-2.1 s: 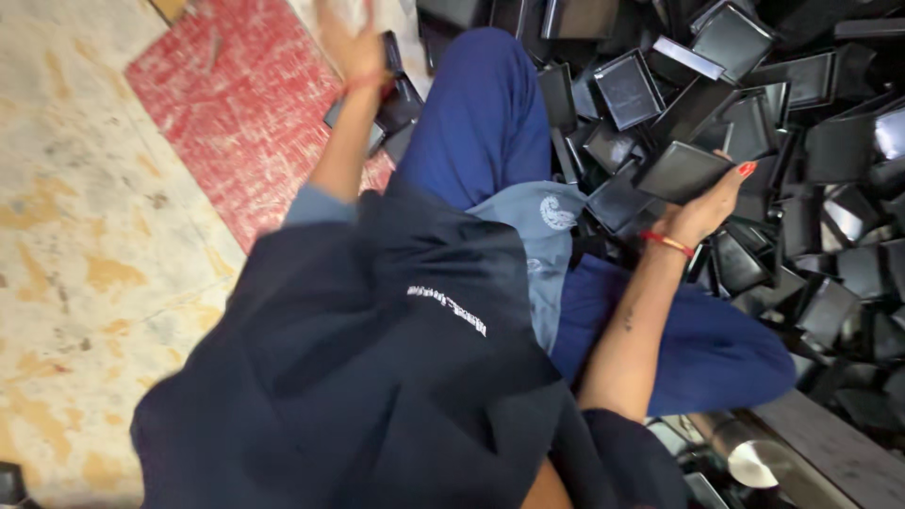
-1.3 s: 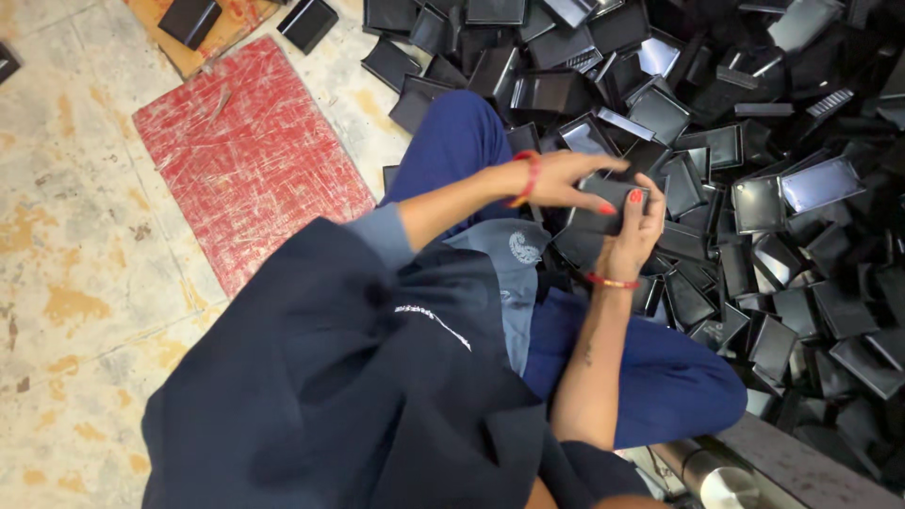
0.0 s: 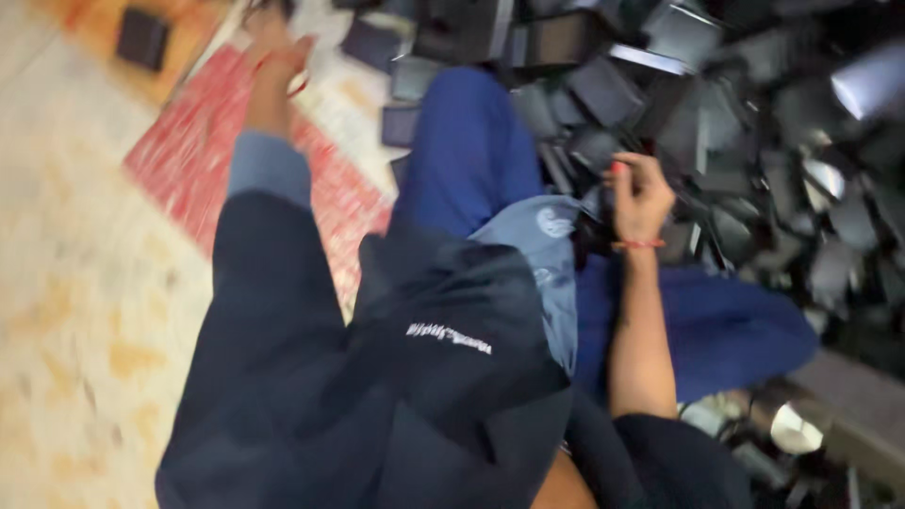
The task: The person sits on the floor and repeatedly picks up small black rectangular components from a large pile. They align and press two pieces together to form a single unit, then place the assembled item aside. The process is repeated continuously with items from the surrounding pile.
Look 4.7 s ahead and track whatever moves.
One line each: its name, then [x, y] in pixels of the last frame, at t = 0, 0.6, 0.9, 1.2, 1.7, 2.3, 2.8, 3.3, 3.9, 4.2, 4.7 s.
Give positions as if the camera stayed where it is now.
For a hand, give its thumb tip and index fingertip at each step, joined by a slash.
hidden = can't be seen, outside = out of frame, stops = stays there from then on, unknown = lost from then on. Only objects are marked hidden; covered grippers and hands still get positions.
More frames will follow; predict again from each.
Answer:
black ribbed case half: hidden [310, 51] [515, 162] [582, 195] [583, 181] [630, 220] hidden hidden hidden hidden hidden
black plastic case half: hidden hidden hidden [664, 185] [619, 200] [639, 223] hidden hidden hidden hidden hidden
black plastic case half: hidden hidden hidden hidden hidden hidden hidden hidden [351, 38] [536, 126] [677, 179]

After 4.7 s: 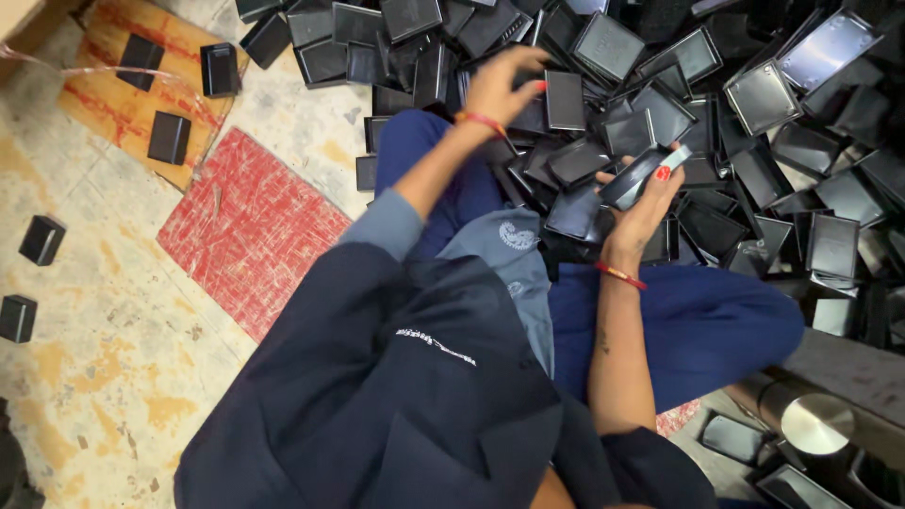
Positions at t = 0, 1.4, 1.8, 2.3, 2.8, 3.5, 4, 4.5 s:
black plastic case half: [633, 178] [565, 198] [551, 193] [566, 167] [576, 190] [552, 226] [535, 230] hidden
black ribbed case half: hidden [546, 186] [540, 192] [558, 165] [568, 192] [549, 224] [531, 227] hidden
left hand: [547, 91]/[546, 55] [557, 170]/[522, 140] [526, 153]/[531, 137] [561, 163]/[551, 141] [585, 207]/[573, 157] [558, 244]/[550, 216] [519, 253]/[517, 228] outside
right hand: [659, 173]/[665, 150] [585, 173]/[557, 156] [568, 170]/[561, 154] [567, 176]/[566, 151] [580, 187]/[577, 170] [574, 190]/[586, 205] [571, 185]/[570, 196] [533, 200]/[543, 196]

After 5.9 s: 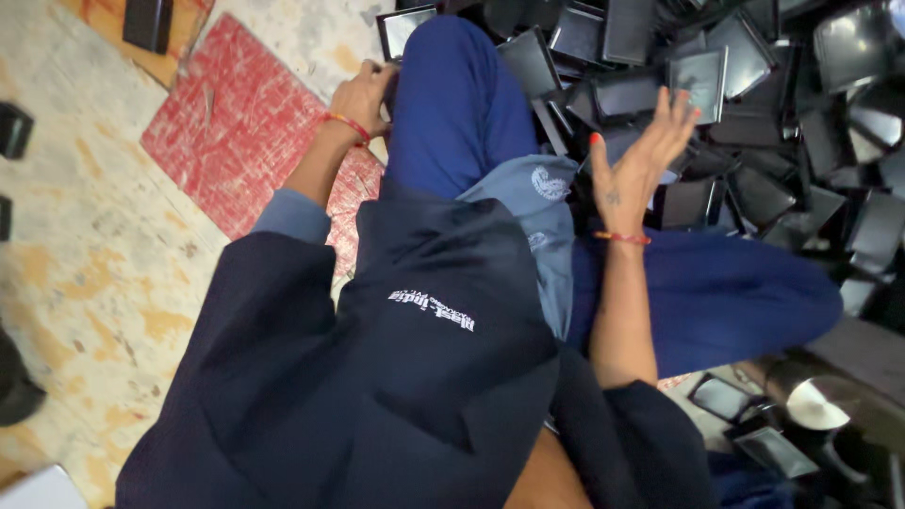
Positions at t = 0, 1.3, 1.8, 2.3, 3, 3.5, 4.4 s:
black plastic case half: [390, 88] [515, 110] [495, 92] [493, 96] [514, 139] [547, 138] [552, 128]
black ribbed case half: hidden [576, 144] [525, 52] [529, 44] [526, 134] [566, 139] [565, 128]
left hand: [395, 118]/[398, 63] [498, 92]/[539, 87] [466, 59]/[524, 64] [469, 64]/[528, 72] [513, 90]/[553, 108] [558, 102]/[589, 104] [554, 103]/[571, 109]
right hand: [593, 135]/[664, 91] [573, 133]/[571, 125] [524, 68]/[536, 59] [552, 51]/[569, 44] [502, 156]/[547, 114] [568, 107]/[577, 83] [566, 105]/[575, 75]

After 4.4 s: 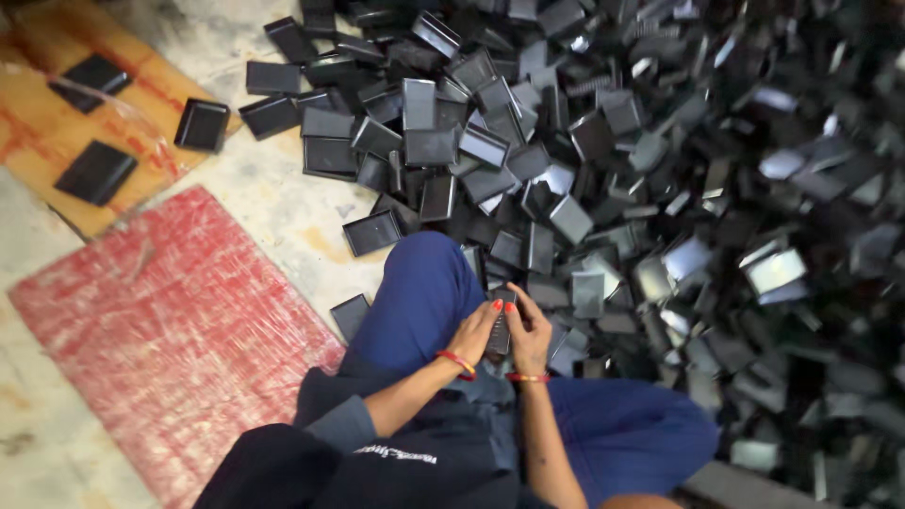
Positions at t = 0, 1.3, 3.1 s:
left hand: [493, 302]/[499, 306] [402, 125]/[394, 99] unknown
right hand: [507, 307]/[511, 286] [506, 318]/[503, 319] [622, 287]/[634, 282]

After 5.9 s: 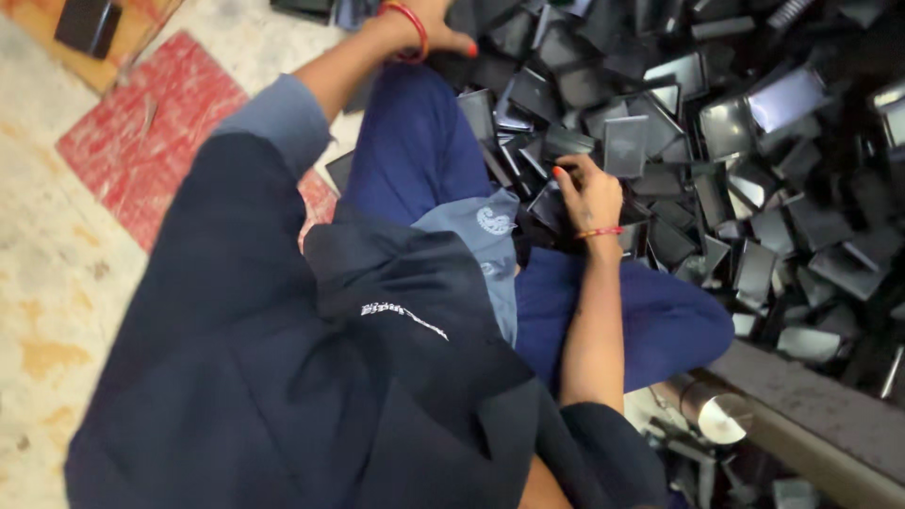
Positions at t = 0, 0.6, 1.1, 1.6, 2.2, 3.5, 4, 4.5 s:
black plastic case half: hidden [488, 84] [462, 183] [478, 178] [479, 184] [520, 217] hidden hidden
black plastic case half: hidden hidden [540, 139] [495, 175] [488, 184] [526, 217] hidden hidden
right hand: [556, 170]/[561, 162] [568, 125]/[581, 93] [577, 145]/[573, 135] [483, 179]/[523, 138] [491, 172]/[508, 144] [568, 184]/[557, 194] [506, 175]/[513, 192] [595, 161]/[610, 162]

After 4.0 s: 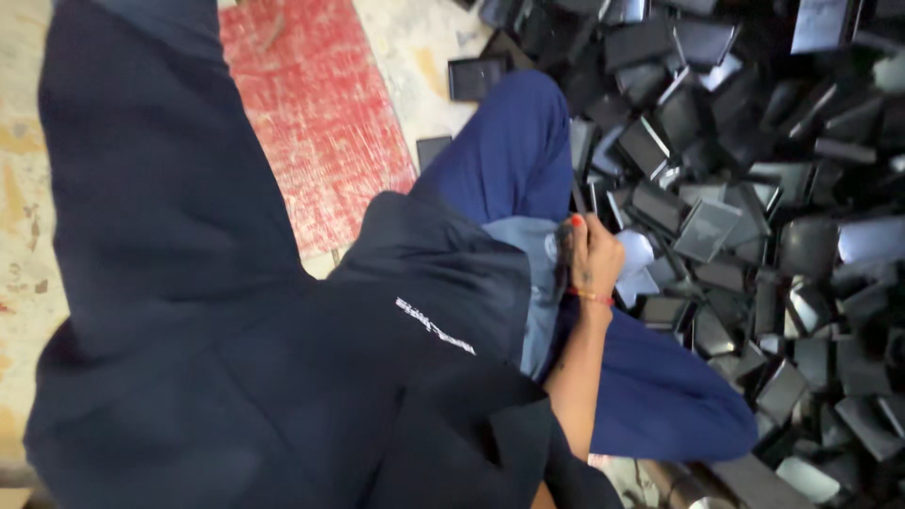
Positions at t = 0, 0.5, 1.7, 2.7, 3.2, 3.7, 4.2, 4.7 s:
black ribbed case half: hidden hidden [602, 187] [590, 206] [602, 227] [574, 249] hidden hidden
black plastic case half: hidden hidden [635, 202] [624, 235] [611, 231] [578, 253] hidden hidden
black plastic case half: hidden hidden hidden hidden hidden hidden [669, 118] [700, 133]
black plastic case half: hidden hidden hidden hidden hidden hidden [678, 203] [719, 217]
right hand: [579, 214]/[578, 231] [665, 231]/[678, 237] [623, 216]/[643, 214] [656, 240]/[655, 210] [636, 228]/[646, 208] [624, 225]/[616, 243] [648, 219]/[707, 203] [696, 212]/[757, 215]

